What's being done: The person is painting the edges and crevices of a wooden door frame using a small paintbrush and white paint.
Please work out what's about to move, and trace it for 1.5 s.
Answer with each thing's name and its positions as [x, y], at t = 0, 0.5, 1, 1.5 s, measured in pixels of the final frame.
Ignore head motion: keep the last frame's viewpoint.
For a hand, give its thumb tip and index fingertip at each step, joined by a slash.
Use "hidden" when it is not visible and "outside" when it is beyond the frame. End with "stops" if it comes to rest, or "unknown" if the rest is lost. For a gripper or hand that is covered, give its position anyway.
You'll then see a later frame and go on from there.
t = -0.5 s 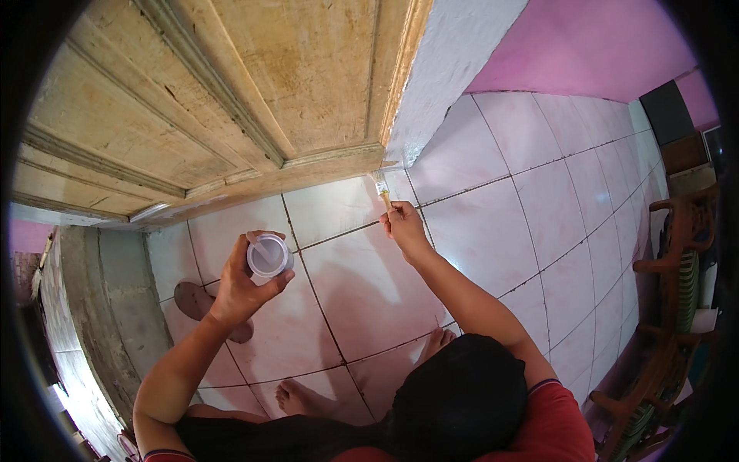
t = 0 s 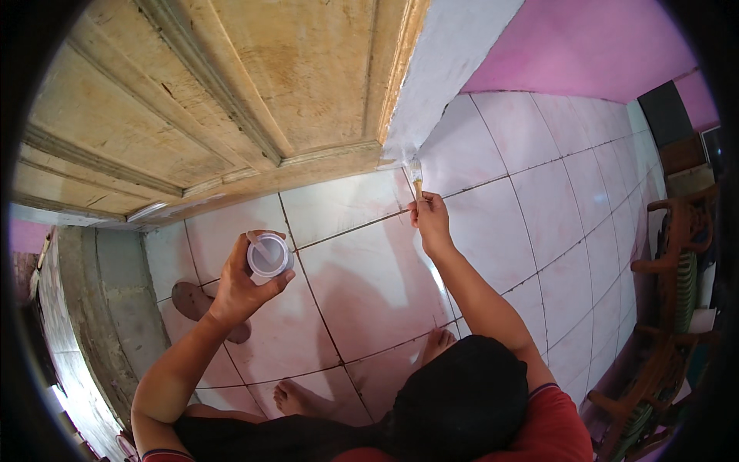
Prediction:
small wooden-handled paintbrush: [418, 188] [410, 189] [403, 189] [403, 186]
right hand: [420, 200]/[419, 197] [414, 200]/[413, 199] [408, 199]/[405, 198] [407, 198]/[404, 194]

